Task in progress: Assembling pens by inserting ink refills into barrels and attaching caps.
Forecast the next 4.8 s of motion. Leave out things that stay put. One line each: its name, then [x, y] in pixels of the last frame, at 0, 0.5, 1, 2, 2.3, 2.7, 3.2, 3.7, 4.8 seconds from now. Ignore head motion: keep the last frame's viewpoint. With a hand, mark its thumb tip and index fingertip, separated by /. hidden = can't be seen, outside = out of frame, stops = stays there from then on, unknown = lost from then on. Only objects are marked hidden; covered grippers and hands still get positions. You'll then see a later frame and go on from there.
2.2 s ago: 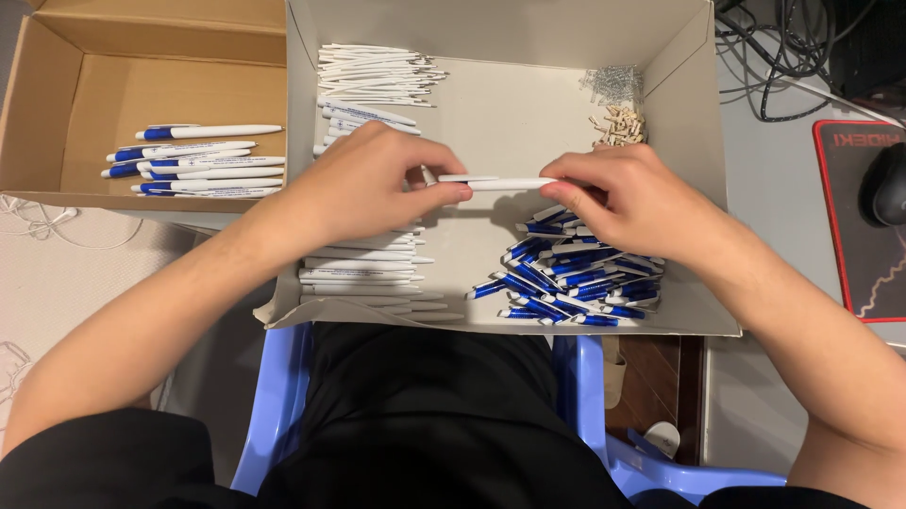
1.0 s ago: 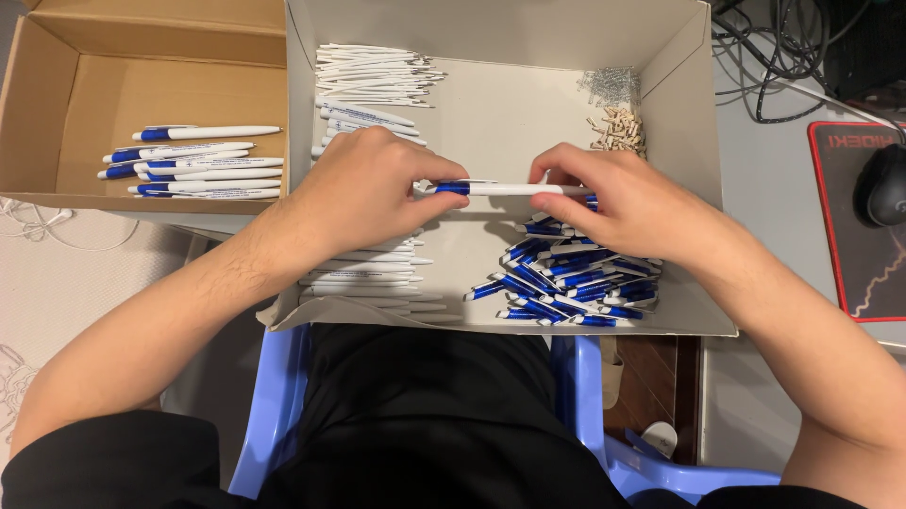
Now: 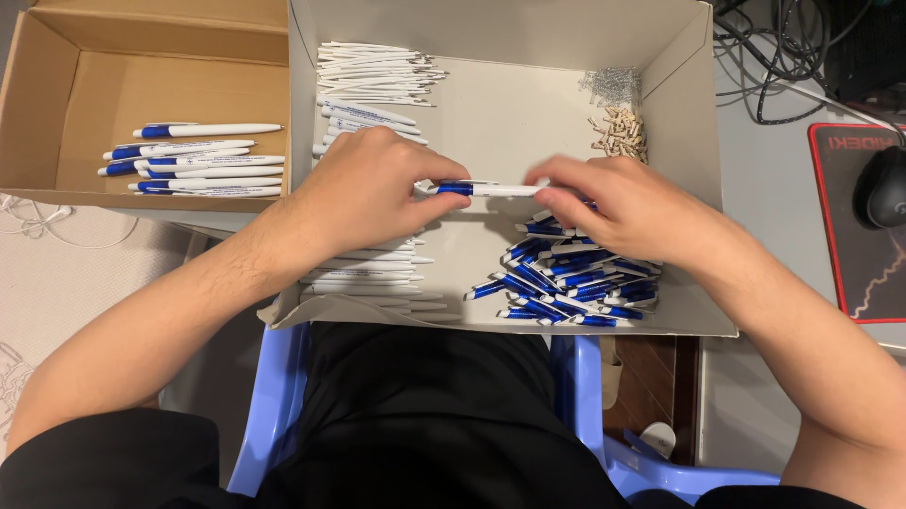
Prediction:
white pen barrel: [524, 189] [524, 193] [530, 191] [532, 187] [536, 180] [547, 172] [552, 157] [557, 154] [612, 133]
blue pen cap with white clip: [452, 188] [454, 190] [455, 189] [459, 188] [460, 183] [459, 169] [445, 146] [409, 125] [380, 119]
thin white ink refill: hidden hidden hidden hidden hidden [490, 171] [487, 154] [483, 139] [487, 124]
left hand: [449, 197]/[469, 182] [451, 199]/[469, 184] [450, 198]/[470, 183] [457, 202]/[473, 188] [460, 187]/[469, 189] [454, 171]/[461, 179] [430, 150]/[464, 146] [431, 129]/[432, 137] [424, 121]/[434, 124]
right hand: [544, 193]/[530, 196] [544, 185]/[549, 210] [543, 199]/[539, 194] [545, 192]/[533, 189] [548, 190]/[544, 185] [559, 185]/[553, 171] [560, 170]/[543, 157] [564, 169]/[555, 162] [580, 139]/[570, 143]

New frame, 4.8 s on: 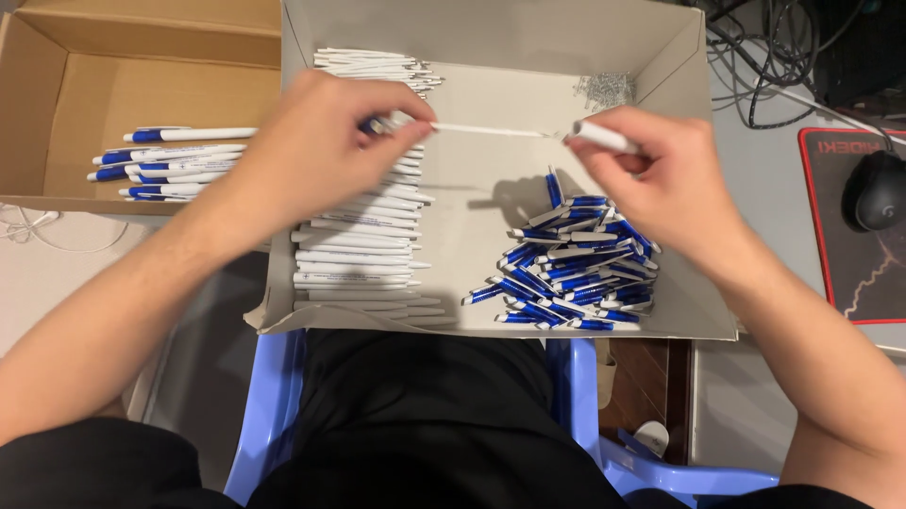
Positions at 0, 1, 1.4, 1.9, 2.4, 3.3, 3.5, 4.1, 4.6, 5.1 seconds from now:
white pen barrel: [609, 139] [594, 75] [449, 196] [351, 220] hidden hidden hidden hidden hidden hidden
blue pen cap with white clip: [377, 124] hidden hidden [365, 87] [413, 111] [510, 197] [539, 238] stops
white pen barrel: [212, 133] [212, 133] [212, 133] [212, 133] [212, 133] [212, 133] [212, 133] [212, 133] [212, 133] [223, 118]
white and blue pen: [161, 164] [161, 164] [161, 164] [161, 164] [161, 164] [161, 164] [161, 164] [161, 164] [161, 164] [193, 149]
left hand: [421, 127]/[431, 130] [320, 54]/[320, 67] [364, 59]/[348, 43] [343, 96]/[372, 79] [401, 120]/[446, 114] [511, 212]/[508, 199] [537, 251]/[525, 242] [557, 205]/[558, 187] [191, 162]/[191, 95] [193, 157]/[200, 128]
right hand: [576, 144]/[567, 149] [575, 96]/[594, 71] [465, 203]/[450, 196] [364, 233]/[365, 225] [449, 140]/[421, 119] [575, 133]/[559, 153] [589, 149]/[587, 157] [587, 141]/[578, 142] [568, 163]/[558, 177] [560, 168]/[553, 179]

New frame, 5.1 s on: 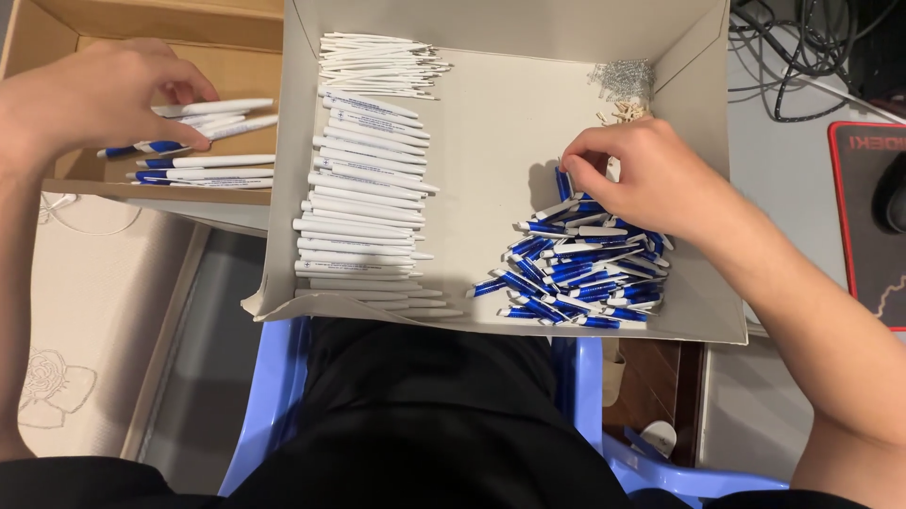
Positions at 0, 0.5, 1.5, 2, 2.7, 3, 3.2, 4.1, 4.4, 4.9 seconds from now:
white pen barrel: [224, 106] [227, 113] [199, 74] [545, 178] [536, 191] [533, 200] [526, 202] [522, 200] [522, 199] [522, 208]
blue pen cap with white clip: hidden hidden [112, 78] [241, 121] [459, 193] [459, 203] [452, 206] stops
white and blue pen: [184, 126] [182, 120] [171, 104] stops
white and blue pen: [198, 137] [173, 132] [167, 118] stops
left hand: [201, 145]/[209, 115] [190, 106]/[197, 117] [140, 92]/[144, 71] [461, 193]/[485, 170] [459, 208]/[464, 194] [461, 224]/[471, 187] [457, 219]/[466, 193] [459, 218]/[465, 197] [458, 212]/[467, 203] [458, 215]/[467, 207]
right hand: [571, 163]/[563, 174] [569, 167]/[563, 176] [569, 167]/[566, 182] [568, 190]/[549, 143] [560, 208]/[552, 196] [567, 200]/[584, 224] [565, 201]/[584, 227] [561, 192]/[573, 221] [562, 195]/[557, 209] [556, 206]/[554, 217]

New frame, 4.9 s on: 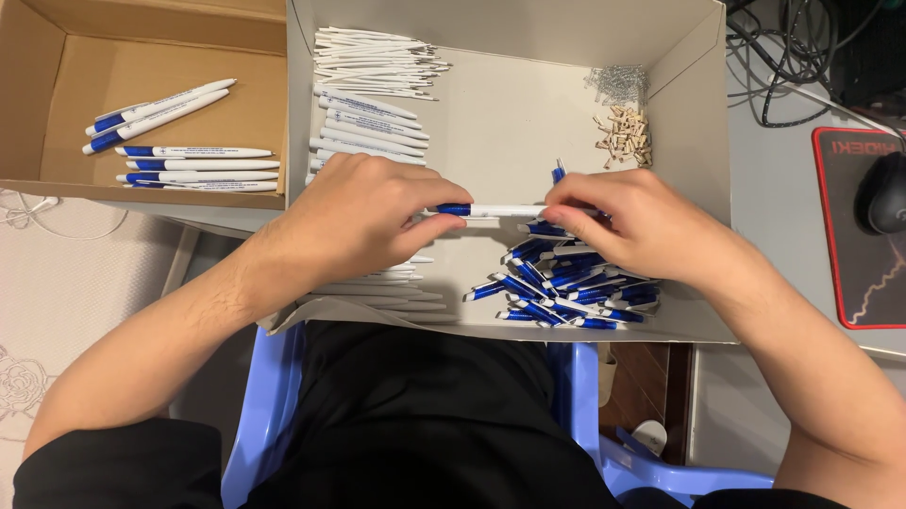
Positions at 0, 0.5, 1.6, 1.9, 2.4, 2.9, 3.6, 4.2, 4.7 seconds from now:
white pen barrel: [524, 211] [524, 216] [533, 220] [528, 220] [532, 219] [533, 217] [531, 201] [541, 193] [540, 197]
blue pen cap with white clip: [452, 209] [453, 213] [457, 217] [455, 217] [455, 219] [454, 218] [462, 199] [453, 180] [457, 194]
left hand: [457, 218]/[465, 209] [459, 223]/[464, 213] [458, 227]/[466, 219] [458, 230]/[466, 221] [458, 231]/[466, 225] [455, 231]/[464, 224] [457, 198]/[467, 206] [431, 175]/[440, 199] [468, 210]/[466, 202]
right hand: [553, 208]/[551, 220] [549, 212]/[548, 226] [550, 234]/[550, 222] [549, 226]/[544, 230] [549, 230]/[542, 218] [549, 228]/[547, 214] [555, 205]/[547, 199] [558, 201]/[554, 192] [548, 210]/[555, 200]

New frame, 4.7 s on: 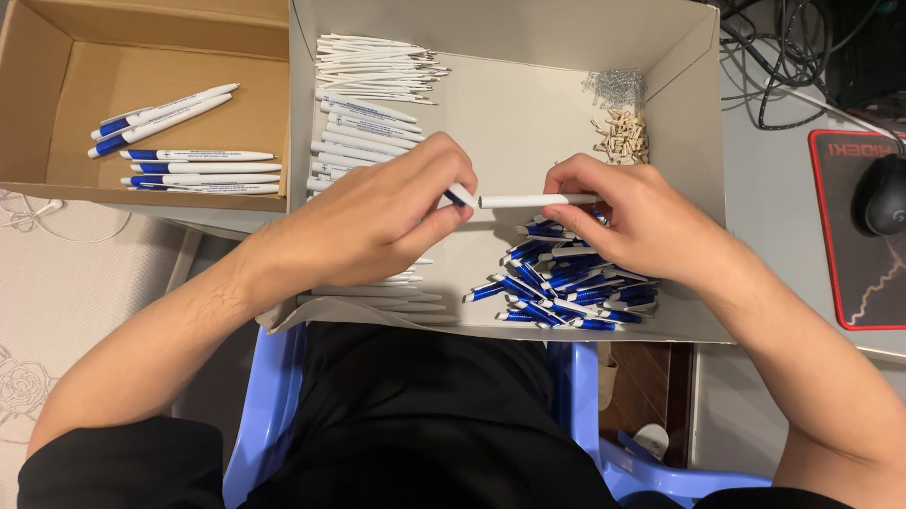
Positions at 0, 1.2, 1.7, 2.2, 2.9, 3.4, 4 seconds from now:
white pen barrel: [538, 199] [525, 213] [517, 187] [539, 177] [566, 211] [575, 207] [571, 164]
blue pen cap with white clip: [456, 197] [460, 235] [454, 172] [478, 115] [543, 197] [552, 196] [551, 172]
left hand: [466, 212]/[465, 204] [461, 254]/[476, 241] [452, 187]/[478, 169] [482, 127]/[495, 129] [500, 176]/[517, 180] [556, 197]/[588, 186] [556, 159]/[552, 155]
right hand: [546, 212]/[553, 203] [547, 224]/[528, 214] [557, 215]/[530, 208] [577, 213]/[545, 214] [554, 234]/[522, 219] [550, 221]/[535, 223] [549, 207]/[542, 215]

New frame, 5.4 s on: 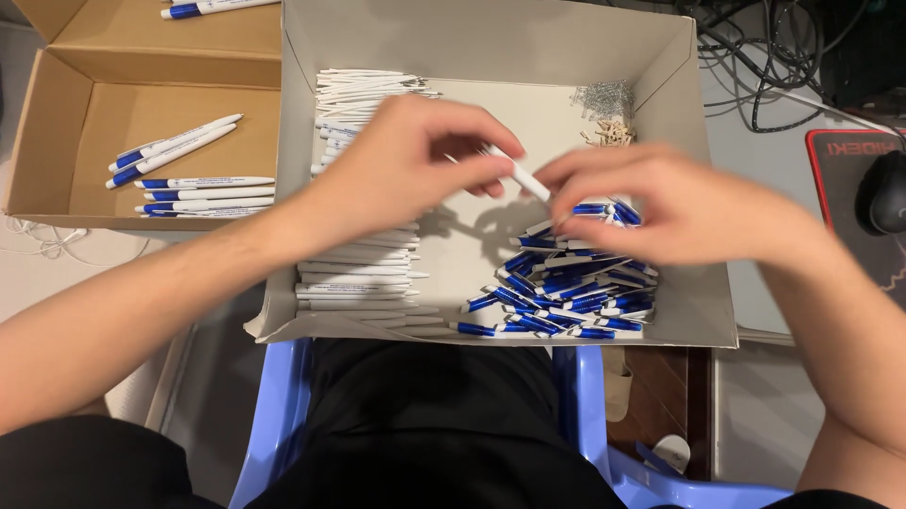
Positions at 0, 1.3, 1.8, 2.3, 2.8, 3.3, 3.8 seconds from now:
white pen barrel: [521, 174] [466, 164] [497, 168] [540, 156] [520, 141] [354, 243] [321, 309]
thin white ink refill: hidden hidden [449, 184] [429, 183] [408, 154] [389, 131] [386, 142]
small metal spring: hidden hidden hidden [465, 174] [442, 138] [423, 112] [420, 125]
left hand: [512, 168]/[525, 161] [451, 179]/[429, 156] [437, 198]/[439, 204] [396, 197]/[399, 209] [362, 172]/[373, 177] [345, 153]/[358, 153] [345, 163]/[352, 162]
right hand: [565, 232]/[559, 238] [521, 165]/[509, 138] [563, 161]/[529, 153] [608, 140]/[578, 136] [573, 145]/[553, 134] [374, 240]/[372, 241] [360, 248]/[360, 248]

